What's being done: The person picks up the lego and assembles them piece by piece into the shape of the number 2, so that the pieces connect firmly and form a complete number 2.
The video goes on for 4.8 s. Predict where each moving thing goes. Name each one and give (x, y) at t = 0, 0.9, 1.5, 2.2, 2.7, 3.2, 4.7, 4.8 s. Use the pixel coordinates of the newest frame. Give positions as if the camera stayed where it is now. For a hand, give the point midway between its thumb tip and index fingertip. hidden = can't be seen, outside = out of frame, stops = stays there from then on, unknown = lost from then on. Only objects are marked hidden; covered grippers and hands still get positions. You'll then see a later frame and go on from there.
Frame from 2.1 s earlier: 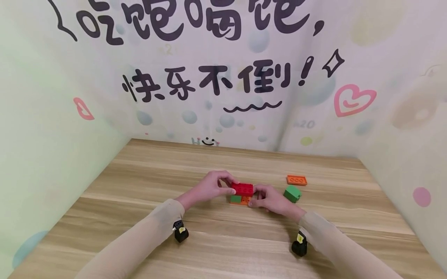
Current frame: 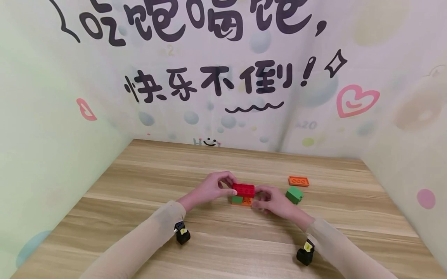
green square lego brick: (294, 195) (294, 195) (294, 195) (294, 194) (293, 195) (292, 194) (290, 186) (289, 186)
right hand: (250, 199) (274, 186) (286, 190) (292, 193) (293, 196) (294, 195) (292, 185) (292, 184)

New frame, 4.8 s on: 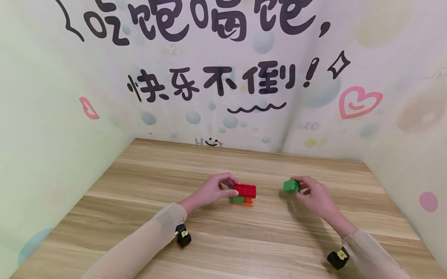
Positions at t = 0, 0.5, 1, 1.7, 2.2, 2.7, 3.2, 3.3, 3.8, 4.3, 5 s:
green square lego brick: (291, 187) (289, 184) (284, 182) (276, 173) (270, 170) (265, 168) (261, 169) (260, 169) (258, 169) (257, 173) (255, 177)
right hand: (293, 185) (290, 182) (283, 179) (275, 172) (270, 168) (265, 166) (259, 166) (259, 167) (257, 168) (255, 172) (254, 175)

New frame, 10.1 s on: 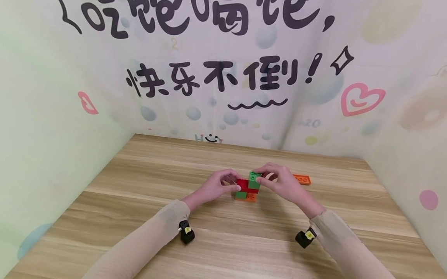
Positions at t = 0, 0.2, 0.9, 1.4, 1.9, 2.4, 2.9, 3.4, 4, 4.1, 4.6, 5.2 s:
right hand: (253, 177) (253, 177) (253, 177) (254, 178) (253, 177) (253, 178) (253, 177) (252, 178) (260, 172) (262, 171) (275, 164) (287, 163)

